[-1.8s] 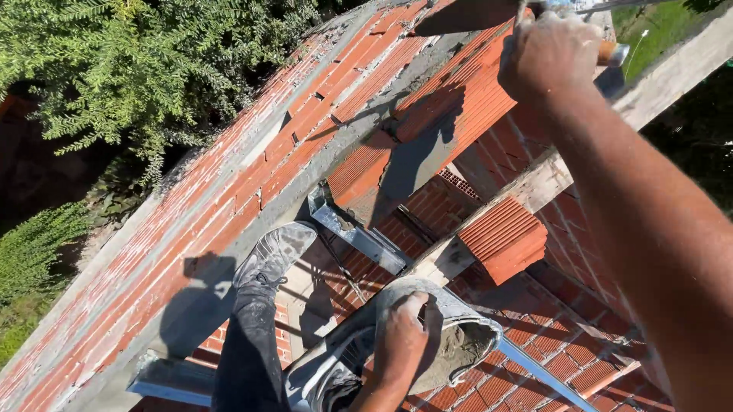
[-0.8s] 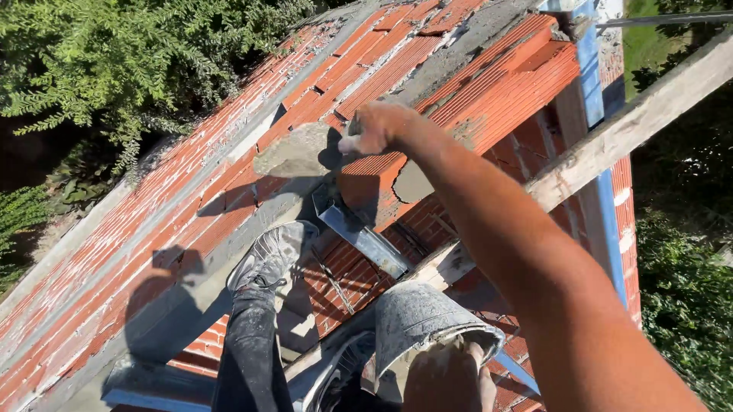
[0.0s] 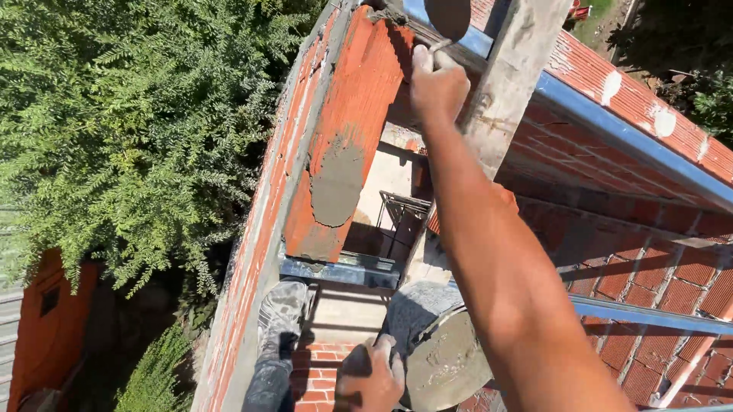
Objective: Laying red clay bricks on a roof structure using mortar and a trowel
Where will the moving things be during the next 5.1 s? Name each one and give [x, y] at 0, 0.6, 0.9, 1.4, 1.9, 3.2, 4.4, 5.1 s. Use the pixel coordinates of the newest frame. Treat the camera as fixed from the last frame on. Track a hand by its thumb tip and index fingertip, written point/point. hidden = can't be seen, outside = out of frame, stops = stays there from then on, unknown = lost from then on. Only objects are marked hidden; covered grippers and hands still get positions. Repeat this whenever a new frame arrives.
metal trowel with wooden handle: [448, 21] [462, 392] [383, 364] [452, 390] [497, 230] [404, 39] [415, 33] [408, 36]
left hand: [388, 366]/[392, 340] [383, 368]/[377, 351] [380, 348]/[371, 342] [339, 329]/[326, 316] [371, 397]/[368, 395] [410, 313]/[410, 307] [425, 314]/[402, 312] [425, 315]/[411, 310]
right hand: [424, 53]/[433, 57] outside [381, 385]/[385, 397] outside [493, 274]/[492, 301] [410, 82]/[423, 89] [422, 76]/[432, 90] [415, 77]/[424, 82]

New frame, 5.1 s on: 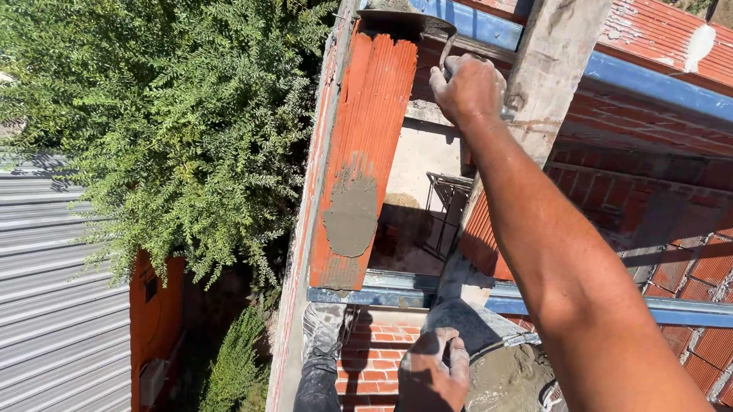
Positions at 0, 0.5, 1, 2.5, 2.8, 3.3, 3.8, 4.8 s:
metal trowel with wooden handle: [421, 23] [430, 14] [430, 127] [441, 193] [423, 195] [446, 136] [455, 118] [472, 411]
left hand: [457, 341]/[443, 334] [457, 348]/[428, 338] [426, 349]/[423, 348] [382, 344]/[379, 335] [368, 220]/[377, 152] [352, 203]/[380, 127] [345, 201]/[373, 125] [445, 386]/[433, 360]
right hand: [433, 69]/[446, 72] [440, 64]/[454, 67] [426, 150]/[419, 169] [422, 223]/[417, 223] [416, 211]/[406, 207] [434, 153]/[423, 142] [466, 148]/[439, 135] outside

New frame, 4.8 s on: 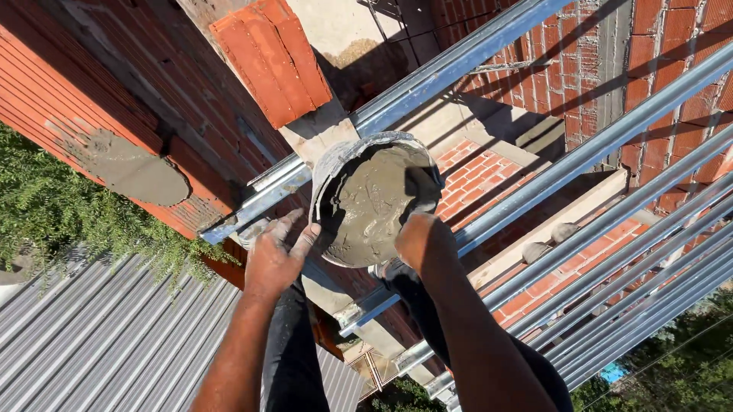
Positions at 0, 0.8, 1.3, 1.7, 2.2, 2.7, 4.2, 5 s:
metal trowel with wooden handle: [412, 212] [360, 221] [387, 253] outside outside outside outside outside
left hand: [313, 228]/[301, 213] [317, 221]/[308, 218] [295, 237]/[293, 228] [276, 262]/[284, 248] [256, 238]/[269, 236] [276, 243]/[266, 229] [258, 229]/[272, 219] [257, 224]/[271, 211]
right hand: [409, 236]/[424, 222] [361, 254]/[372, 247] [394, 268]/[398, 279] [76, 108]/[87, 114] outside [60, 7]/outside outside outside

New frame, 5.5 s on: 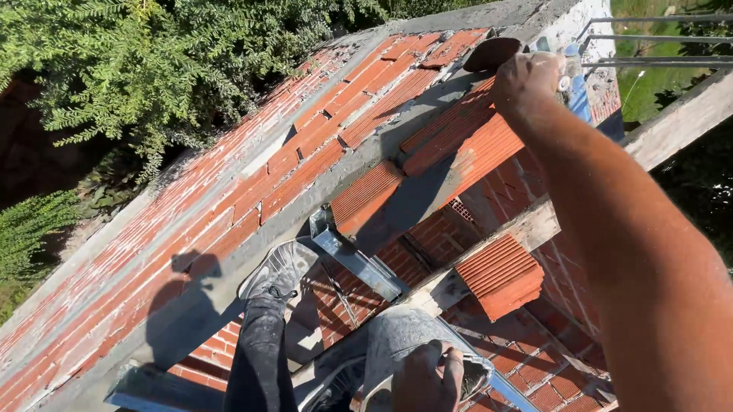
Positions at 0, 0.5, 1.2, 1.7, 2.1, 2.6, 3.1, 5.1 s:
metal trowel with wooden handle: [495, 55] [336, 184] [432, 410] [399, 401] [389, 406] [364, 387] outside [482, 217]
left hand: [455, 351]/[454, 351] [438, 349]/[446, 353] [355, 386]/[354, 378] [360, 391]/[352, 377] [368, 387]/[361, 372] [359, 377]/[353, 367] [370, 336]/[362, 329] outside
right hand: [539, 77]/[515, 76] [366, 182]/[391, 180] outside outside outside outside outside [459, 239]/[449, 254]

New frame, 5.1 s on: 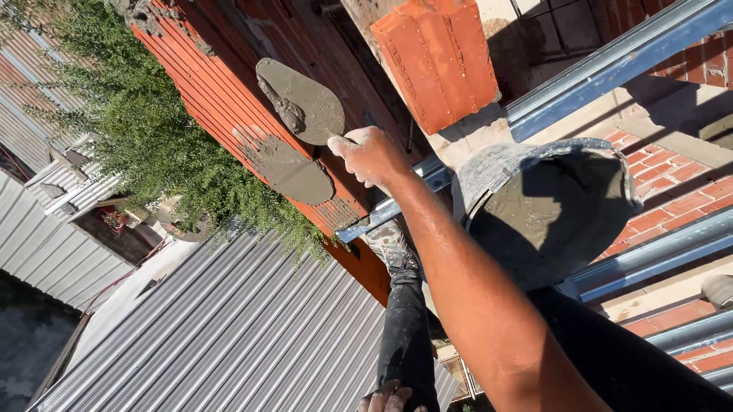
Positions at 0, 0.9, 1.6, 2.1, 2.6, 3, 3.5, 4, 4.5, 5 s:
metal trowel with wooden handle: [307, 109] [336, 152] [529, 297] [496, 244] [434, 238] [354, 149] [326, 164] [329, 159] [343, 172] [358, 188]
left hand: [425, 405]/[409, 391] [430, 409]/[417, 389] outside/[419, 393] outside/[422, 403] outside/[423, 404] [426, 411]/[417, 395] outside/[417, 398] [422, 404]/[411, 388] [428, 402]/[416, 385] [429, 403]/[418, 386]
right hand: [333, 142]/[346, 161] [372, 160]/[371, 171] [544, 362]/[553, 344] [506, 281]/[492, 291] [453, 294]/[432, 292] [347, 206]/[352, 214] [345, 166]/[355, 189] [346, 158]/[356, 179] [360, 177]/[384, 196] [376, 190]/[407, 195]

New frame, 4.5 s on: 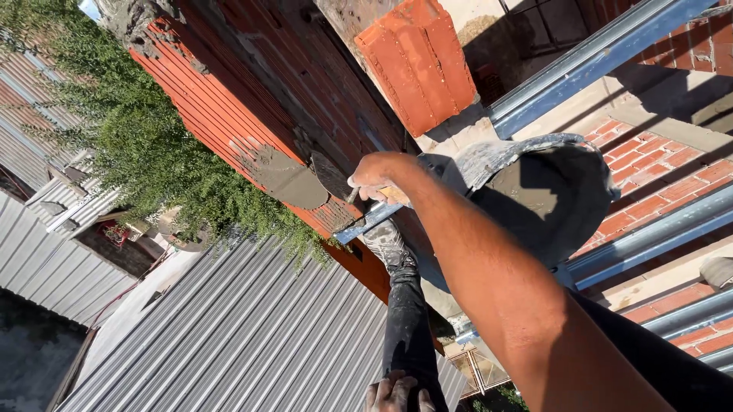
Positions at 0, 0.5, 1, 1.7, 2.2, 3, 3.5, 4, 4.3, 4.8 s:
metal trowel with wooden handle: [333, 179] [348, 193] [338, 128] [349, 175] [378, 204] [621, 279] [700, 254] [647, 276] [638, 280] [682, 289]
cut red clay brick: [416, 65] [416, 65] [416, 65] [416, 65] [416, 65] [416, 65] [416, 65] [416, 65] [400, 63] [351, 293]
left hand: [428, 395]/[415, 380] [428, 396]/[417, 380] [429, 398]/[416, 382] [437, 401]/[426, 386] [440, 408]/[420, 386] outside/[404, 402] [422, 375]/[396, 360] [468, 91]/[359, 85] [451, 56]/[362, 61] [376, 306]/[280, 341]
right hand: [350, 183]/[373, 200] [366, 194]/[395, 198] [353, 164]/[353, 158] [367, 240]/[377, 226] [363, 281]/[374, 268] [584, 370]/[575, 357] [690, 331]/[692, 347] [604, 362]/[599, 372] [608, 373]/[592, 363] [639, 368]/[630, 368]

